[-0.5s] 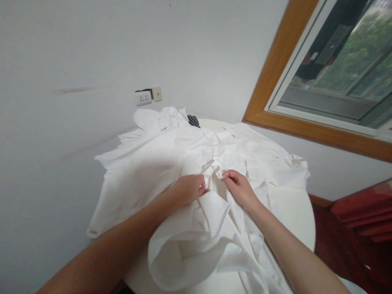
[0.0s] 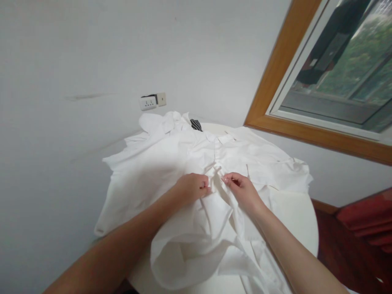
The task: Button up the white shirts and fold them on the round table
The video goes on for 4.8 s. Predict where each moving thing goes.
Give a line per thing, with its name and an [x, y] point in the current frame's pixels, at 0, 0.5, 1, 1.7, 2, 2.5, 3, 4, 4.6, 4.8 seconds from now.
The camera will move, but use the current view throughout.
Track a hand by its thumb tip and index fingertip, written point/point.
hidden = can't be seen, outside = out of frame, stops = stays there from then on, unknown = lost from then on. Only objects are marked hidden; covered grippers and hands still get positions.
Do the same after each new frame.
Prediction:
left hand: [211, 190]/[205, 191] [216, 188]/[214, 189] [219, 187]/[215, 190] [219, 188]/[216, 190] [220, 187]/[215, 189] [219, 190]/[214, 191] [219, 190]/[215, 193] [220, 188]/[217, 189] [216, 180]/[213, 181] [220, 182]/[214, 181]
right hand: [224, 179]/[221, 183] [221, 181]/[219, 185] [222, 183]/[218, 185] [221, 188]/[219, 186] [221, 187]/[218, 184] [222, 188]/[215, 185] [222, 190]/[216, 187] [221, 183]/[223, 191] [221, 199]/[225, 200] [228, 196]/[227, 194]

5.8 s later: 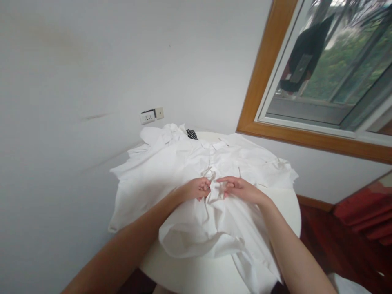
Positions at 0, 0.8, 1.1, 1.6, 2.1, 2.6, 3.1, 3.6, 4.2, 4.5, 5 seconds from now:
white button-up shirt: [215, 201] [212, 200] [213, 200] [213, 196] [214, 207] [215, 205] [216, 209] stops
left hand: [213, 195]/[209, 190] [179, 237]/[189, 231] [185, 241]/[190, 238] [148, 194]/[158, 191] [137, 257]/[150, 254] [189, 261]/[192, 257] [202, 227]/[197, 230] [189, 263]/[194, 252] [204, 274]/[200, 278] [206, 248]/[200, 249] outside/[210, 268]
right hand: [224, 188]/[217, 182] [247, 222]/[241, 211] [245, 245]/[235, 230] [255, 240]/[246, 233] [288, 236]/[279, 239] [249, 252]/[233, 242] [243, 258]/[241, 257] [253, 263]/[242, 262] [245, 292]/[234, 269] [233, 292]/[233, 279] [241, 260]/[248, 268]

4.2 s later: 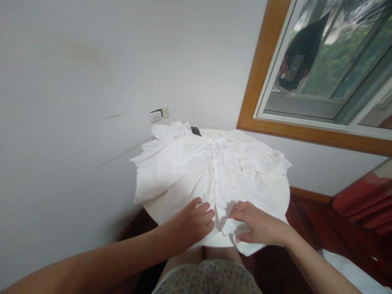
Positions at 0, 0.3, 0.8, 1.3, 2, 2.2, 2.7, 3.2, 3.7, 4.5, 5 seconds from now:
white button-up shirt: [214, 185] [214, 185] [214, 185] [214, 185] [215, 194] [214, 196] [216, 197] [216, 197] [216, 197] [216, 196] [216, 191]
left hand: [208, 227]/[205, 230] [209, 207]/[205, 210] [217, 243]/[213, 227] [209, 250]/[209, 247] [215, 182]/[217, 179] [214, 186]/[215, 173] [197, 193]/[200, 178] [185, 188]/[187, 179] [180, 181]/[181, 183] [205, 170]/[205, 170] [203, 173]/[203, 165]
right hand: [238, 240]/[230, 227] [229, 235]/[229, 230] [234, 212]/[240, 220] [235, 219]/[233, 225] [230, 203]/[225, 210] [218, 182]/[217, 174] [237, 187]/[236, 174] [246, 188]/[244, 178] [260, 180]/[264, 180] [236, 168]/[234, 169] [228, 169]/[232, 162]

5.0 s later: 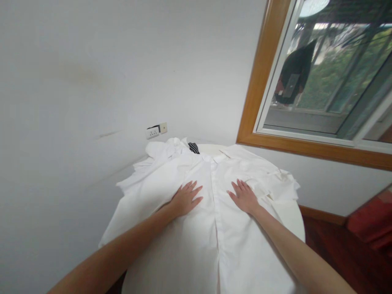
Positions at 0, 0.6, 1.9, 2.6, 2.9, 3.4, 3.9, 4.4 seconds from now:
white button-up shirt: [216, 222] [215, 213] [217, 232] stops
left hand: [201, 198]/[202, 188] [209, 180]/[207, 173] [209, 189]/[207, 180] [203, 180]/[201, 172] [205, 180]/[205, 170] [205, 179]/[205, 172] [208, 180]/[207, 172] [208, 178]/[207, 172]
right hand: [230, 192]/[234, 183] [221, 174]/[224, 169] [226, 192]/[230, 183] [226, 181]/[229, 174] [225, 181]/[225, 173] [215, 174]/[220, 170] [220, 176]/[219, 169] [218, 186]/[214, 180]

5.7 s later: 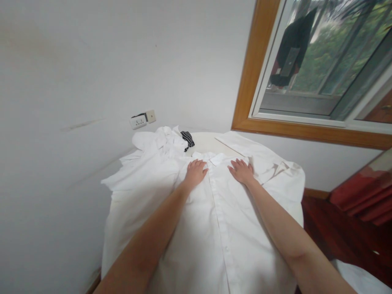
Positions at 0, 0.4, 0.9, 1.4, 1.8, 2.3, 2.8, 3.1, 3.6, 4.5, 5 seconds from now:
left hand: [207, 169]/[207, 164] [211, 181]/[212, 172] [210, 180]/[211, 171] [204, 176]/[205, 169] [204, 179]/[203, 170] [202, 174]/[202, 165] [182, 167]/[185, 160] [149, 177]/[144, 175] [120, 193]/[111, 195] [218, 189]/[222, 186] [182, 165]/[187, 168]
right hand: [230, 167]/[232, 162] [231, 167]/[232, 162] [216, 180]/[216, 172] [213, 175]/[213, 168] [213, 174]/[214, 167] [211, 170]/[210, 166] [203, 178]/[204, 169] [204, 177]/[204, 169] unknown

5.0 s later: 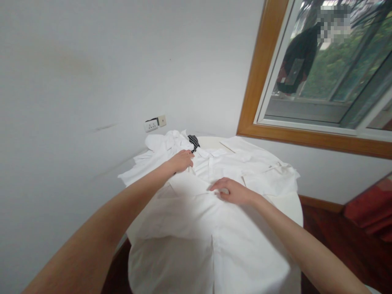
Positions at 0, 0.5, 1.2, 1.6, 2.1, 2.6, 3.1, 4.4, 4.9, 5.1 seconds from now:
left hand: [188, 165]/[192, 168] [188, 150]/[188, 152] [185, 146]/[188, 147] [183, 148]/[187, 148] [178, 170]/[187, 163] [172, 184]/[179, 179] [169, 176]/[174, 171] [173, 157]/[167, 158] [193, 174]/[194, 168] [193, 174]/[193, 168]
right hand: [220, 194]/[210, 191] [218, 211]/[218, 211] [237, 206]/[240, 210] [247, 206]/[240, 194] [241, 199]/[238, 178] [261, 220]/[249, 217] [260, 210]/[259, 221] [235, 198]/[238, 200] [236, 198]/[240, 204] [236, 198]/[241, 205]

